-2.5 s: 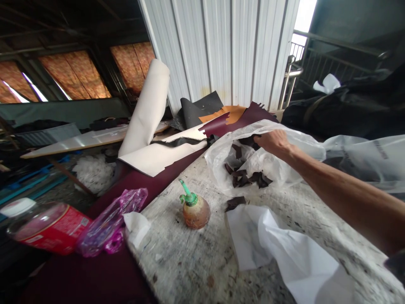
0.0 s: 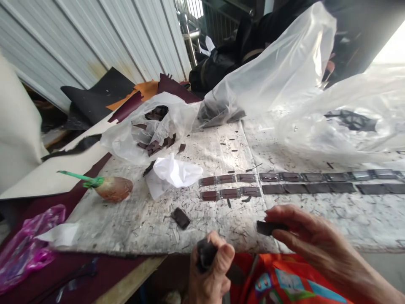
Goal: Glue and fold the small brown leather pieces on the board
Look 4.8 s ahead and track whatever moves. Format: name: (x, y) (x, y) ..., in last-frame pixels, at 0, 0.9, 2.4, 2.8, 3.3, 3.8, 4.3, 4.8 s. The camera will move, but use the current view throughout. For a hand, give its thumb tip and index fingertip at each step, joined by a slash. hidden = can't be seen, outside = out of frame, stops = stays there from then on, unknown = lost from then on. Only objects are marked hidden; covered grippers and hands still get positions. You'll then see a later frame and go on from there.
bunch of brown leather pieces: (206, 255) (218, 238) (249, 222) (249, 221) (249, 219) (249, 223) (249, 222) (248, 219)
small brown leather rectangle: (269, 228) (265, 203) (250, 190) stops
left hand: (226, 243)/(223, 259) (223, 221)/(232, 213) (236, 213)/(243, 193) (236, 214)/(244, 192) (234, 209)/(243, 192) (229, 220)/(244, 193) (228, 222)/(244, 193) (229, 216)/(245, 192)
right hand: (273, 231)/(268, 217) (270, 199)/(270, 203) (260, 188)/(258, 184) (264, 194)/(266, 194) (260, 189)/(267, 200) (270, 188)/(269, 187) (279, 209)/(258, 189) (279, 200)/(266, 183)

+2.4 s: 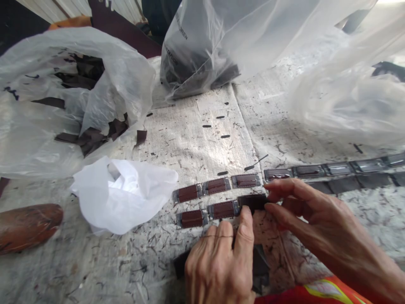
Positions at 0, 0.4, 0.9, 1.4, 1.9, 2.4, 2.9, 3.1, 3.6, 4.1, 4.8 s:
bunch of brown leather pieces: (258, 266) (258, 266) (259, 266) (257, 265) (256, 261) (256, 260) (257, 260) (256, 259) (255, 276) (257, 288) outside
left hand: (235, 243)/(244, 210) (236, 247)/(245, 208) (233, 242)/(244, 209) (225, 254)/(245, 209) (223, 256)/(245, 209) (225, 250)/(247, 209) (225, 247)/(247, 210) (226, 245)/(247, 208) (232, 250)/(249, 220) (243, 259)/(250, 233) (221, 276)/(231, 247)
right hand: (271, 204)/(266, 194) (276, 211)/(277, 206) (268, 200)/(278, 214) (284, 198)/(283, 196) (294, 224)/(266, 201) (299, 217)/(282, 196) (299, 226)/(289, 198) (303, 229)/(294, 202) (288, 226)/(265, 202) (281, 222)/(256, 204) (260, 247)/(247, 219)

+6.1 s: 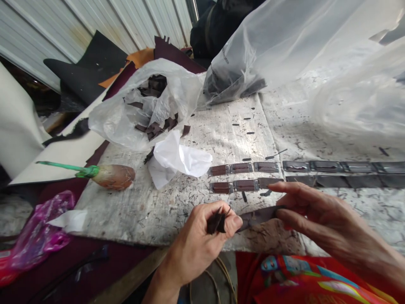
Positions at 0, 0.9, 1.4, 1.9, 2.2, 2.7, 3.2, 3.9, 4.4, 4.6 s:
bunch of brown leather pieces: (217, 223) (208, 242) (114, 224) (121, 135) (116, 151) (194, 234) (184, 226) (206, 243) (232, 260) (237, 264)
small brown leather rectangle: (214, 214) (214, 214) (214, 214) (214, 214) (219, 218) (223, 221) (214, 219) (251, 239) (282, 251) (289, 252)
brown leather strip: (259, 216) (254, 228) (168, 194) (154, 169) (149, 160) stops
left hand: (242, 219)/(229, 238) (231, 240)/(221, 255) (148, 201)/(146, 220) (132, 135)/(126, 139) (128, 152)/(124, 157) (213, 232)/(208, 221) (208, 220)/(200, 231) (240, 239)/(229, 256) (273, 250)/(262, 274) (279, 256)/(262, 271)
right hand: (277, 210)/(267, 190) (277, 225)/(268, 213) unknown

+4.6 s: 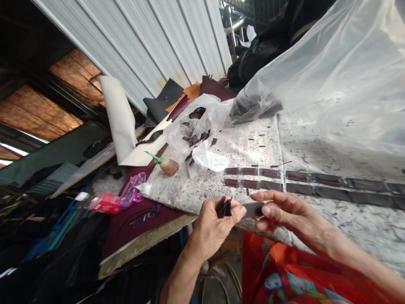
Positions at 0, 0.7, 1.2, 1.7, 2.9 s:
bunch of brown leather pieces: (223, 207) (190, 191) (150, 108) (228, 16) outside
small brown leather rectangle: (253, 209) (213, 180) (189, 101) hidden hidden
left hand: (245, 206)/(237, 217) (206, 185)/(199, 195) (198, 108)/(177, 123) outside/(242, 49) outside
right hand: (264, 206)/(253, 201) (264, 213)/(264, 214) (281, 221)/(290, 225) (365, 175)/(336, 176) outside

